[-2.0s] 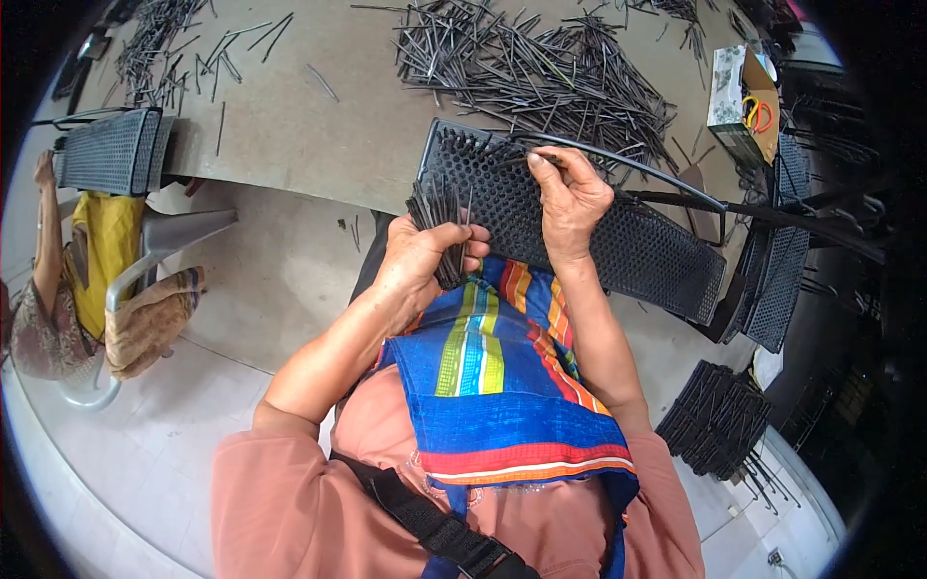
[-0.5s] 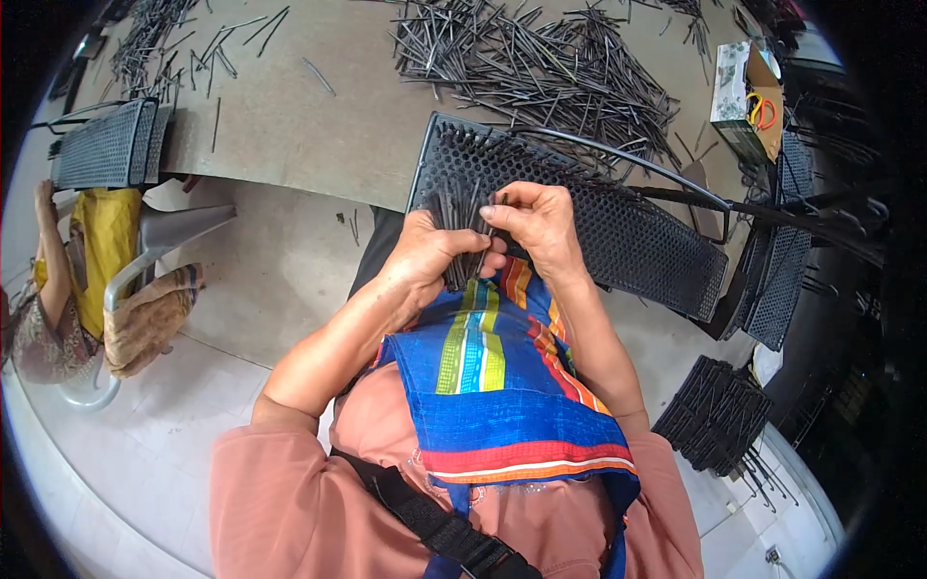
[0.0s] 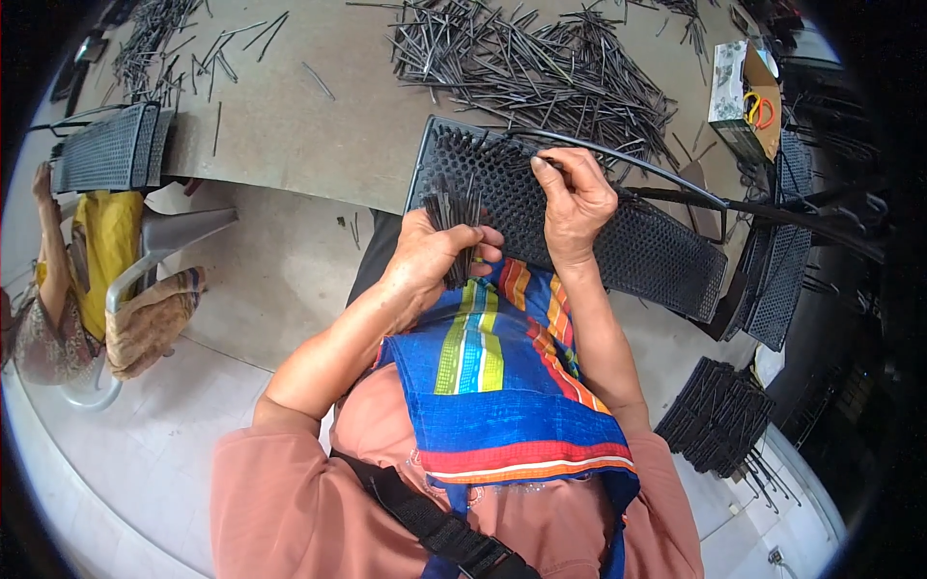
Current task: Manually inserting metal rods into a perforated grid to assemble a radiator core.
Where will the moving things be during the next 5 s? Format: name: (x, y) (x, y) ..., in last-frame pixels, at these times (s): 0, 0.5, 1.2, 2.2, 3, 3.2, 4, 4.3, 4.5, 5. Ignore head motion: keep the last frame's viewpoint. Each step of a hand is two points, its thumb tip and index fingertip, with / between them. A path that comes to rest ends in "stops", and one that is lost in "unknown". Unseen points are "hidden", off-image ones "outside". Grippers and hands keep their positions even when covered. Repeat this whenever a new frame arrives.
bundle of thin dark rods: (456, 224) (458, 227) (461, 225) (473, 281) (475, 230) (481, 227) (479, 279) (491, 246) (496, 243) (502, 232)
left hand: (480, 230)/(486, 223) (480, 231)/(486, 226) (483, 229)/(489, 221) (489, 294)/(497, 294) (496, 230)/(500, 228) (504, 230)/(509, 228) (499, 287)/(504, 287) (515, 245)/(519, 250) (517, 238)/(521, 245) (525, 229)/(530, 233)
right hand: (540, 159)/(545, 155) (535, 159)/(541, 151) (523, 167)/(523, 159) (553, 173)/(560, 169) (550, 172)/(558, 159) (526, 208)/(528, 197) (581, 178)/(587, 173) (571, 175)/(580, 169) (565, 179)/(571, 171) (551, 201)/(552, 191)

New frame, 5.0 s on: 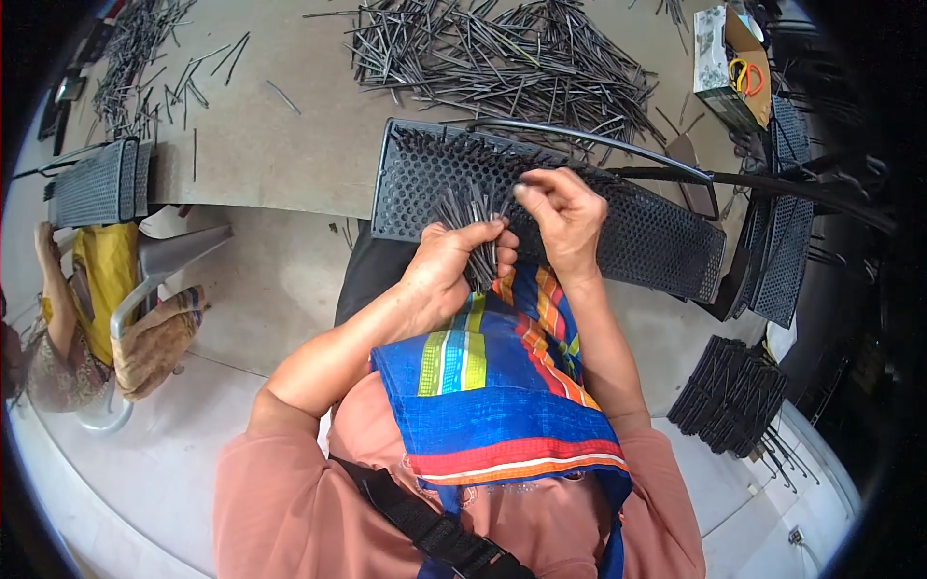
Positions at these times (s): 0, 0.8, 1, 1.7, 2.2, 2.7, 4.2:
bundle of thin dark rods: (475, 229) (482, 232) (485, 232) (488, 230) (480, 234) (343, 224) (411, 275)
thin dark rod: (505, 207) (539, 168) (543, 175) hidden hidden hidden hidden
thin dark rod: hidden (517, 213) (520, 213) (571, 178) (555, 174) (548, 159) hidden
left hand: (498, 223)/(505, 227) (505, 234)/(508, 228) (507, 236)/(512, 229) (506, 234)/(515, 233) (499, 236)/(508, 237) (368, 218)/(373, 215) (434, 275)/(442, 263)
right hand: (523, 191)/(524, 181) (553, 173)/(559, 164) (548, 187)/(555, 176) (587, 180)/(592, 174) (565, 179)/(570, 172) (561, 169)/(561, 158) (449, 232)/(448, 231)

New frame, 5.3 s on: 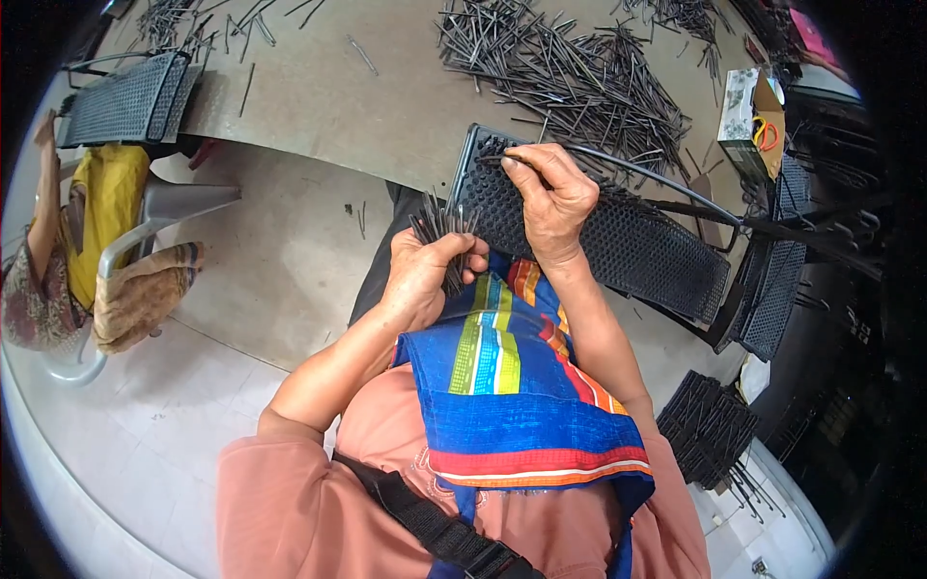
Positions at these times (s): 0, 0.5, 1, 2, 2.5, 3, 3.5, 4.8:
bundle of thin dark rods: (448, 237) (445, 236) (446, 238) (444, 227) (456, 221) (468, 243) (446, 243) (448, 246)
thin dark rod: (495, 156) (494, 153) (486, 156) (475, 155) hidden hidden hidden hidden
thin dark rod: hidden hidden hidden hidden (482, 208) (483, 235) (511, 248) (538, 204)
left hand: (469, 237)/(475, 239) (469, 236)/(474, 237) (469, 235)/(472, 233) (468, 227)/(470, 221) (484, 222)/(488, 213) (489, 238)/(498, 236) (468, 245)/(477, 245) (468, 250)/(471, 247)
right hand: (511, 159)/(513, 152) (510, 152)/(512, 145) (499, 161)/(501, 152) (491, 159)/(498, 161) (488, 197)/(492, 190) (491, 224)/(490, 225) (516, 226)/(513, 229) (567, 193)/(562, 187)

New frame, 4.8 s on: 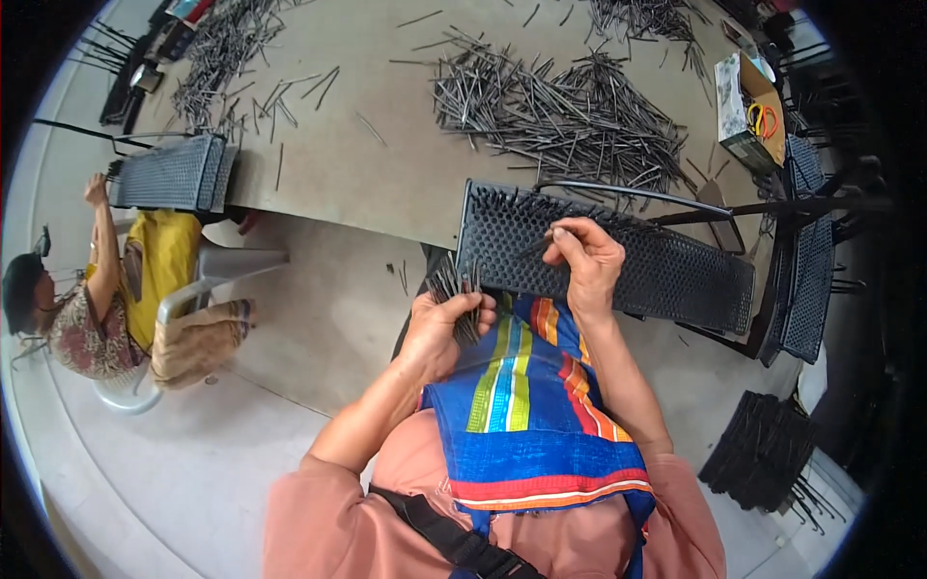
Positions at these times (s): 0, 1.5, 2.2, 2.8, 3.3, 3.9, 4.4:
bundle of thin dark rods: (459, 295) (470, 283) (470, 280) (471, 277) (473, 282) (476, 276) (479, 282)
thin dark rod: (533, 248) (501, 216) hidden hidden hidden hidden hidden
thin dark rod: hidden (492, 270) (486, 214) (486, 205) hidden hidden hidden
thin dark rod: hidden hidden (494, 265) (492, 262) (498, 268) (516, 206) (515, 209)
left hand: (477, 297)/(480, 294) (490, 282)/(492, 274) (491, 278)/(492, 269) (491, 275)/(490, 267) (494, 277)/(496, 269) stops
right hand: (558, 233)/(553, 228) (511, 219)/(512, 212) (497, 215)/(498, 208) (501, 210)/(496, 202) (500, 245)/(504, 240) (532, 205)/(537, 202) (525, 211)/(528, 203)

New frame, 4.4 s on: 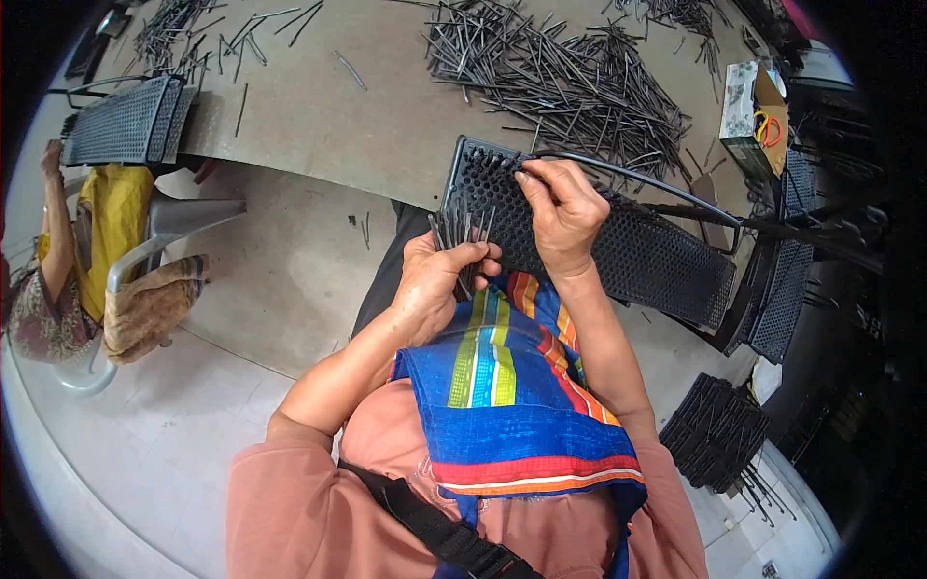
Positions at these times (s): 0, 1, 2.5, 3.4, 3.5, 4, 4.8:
bundle of thin dark rods: (463, 248) (478, 291) (474, 248) (491, 264) (493, 263) (493, 257) (499, 249)
thin dark rod: (490, 226) (536, 183) (523, 181) hidden hidden hidden hidden
thin dark rod: hidden hidden (500, 229) (551, 194) (552, 194) (556, 192) (544, 191)
left hand: (483, 244)/(486, 240) (484, 297)/(498, 291) (490, 242)/(497, 241) (506, 260)/(514, 254) (509, 261)/(517, 257) (510, 257)/(517, 256) (516, 255)/(520, 252)
right hand: (525, 174)/(530, 166) (558, 181)/(564, 176) (536, 195)/(535, 184) (578, 193)/(579, 185) (573, 193)/(576, 185) (573, 196)/(577, 189) (551, 197)/(556, 190)

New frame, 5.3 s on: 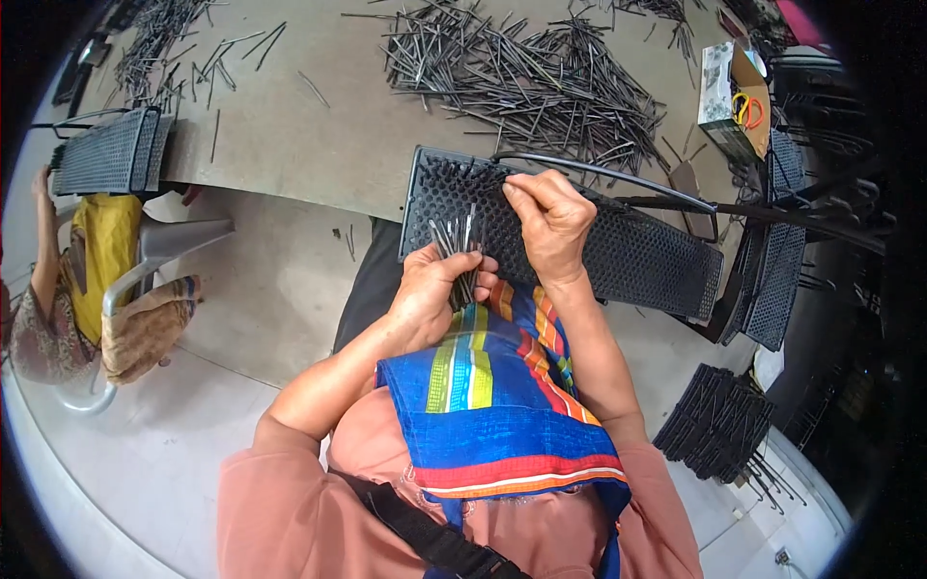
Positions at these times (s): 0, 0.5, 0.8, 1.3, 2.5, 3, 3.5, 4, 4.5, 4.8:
bundle of thin dark rods: (458, 255) (464, 256) (456, 262) (467, 287) (488, 259) (497, 267) (498, 262) stops
thin dark rod: hidden (484, 244) (512, 246) (530, 194) hidden hidden hidden hidden hidden hidden
thin dark rod: hidden hidden hidden hidden hidden (523, 246) (552, 211) (549, 203) hidden hidden
thin dark rod: hidden hidden hidden hidden hidden hidden hidden (530, 240) (570, 216) (568, 208)
left hand: (476, 255)/(478, 251) (485, 257)/(491, 251) (478, 259)/(486, 257) (478, 302)/(488, 292) (501, 258)/(507, 250) (518, 264)/(524, 263) (512, 260)/(519, 254) (519, 258)/(524, 258) (514, 253)/(525, 251) (515, 261)/(523, 258)
right hand: (513, 189)/(514, 180) (496, 236)/(495, 228) (533, 222)/(537, 219) (547, 192)/(554, 190) (560, 198)/(567, 193) (523, 244)/(523, 235) (582, 204)/(583, 199) (554, 217)/(556, 202) (598, 211)/(601, 209) (580, 207)/(587, 206)

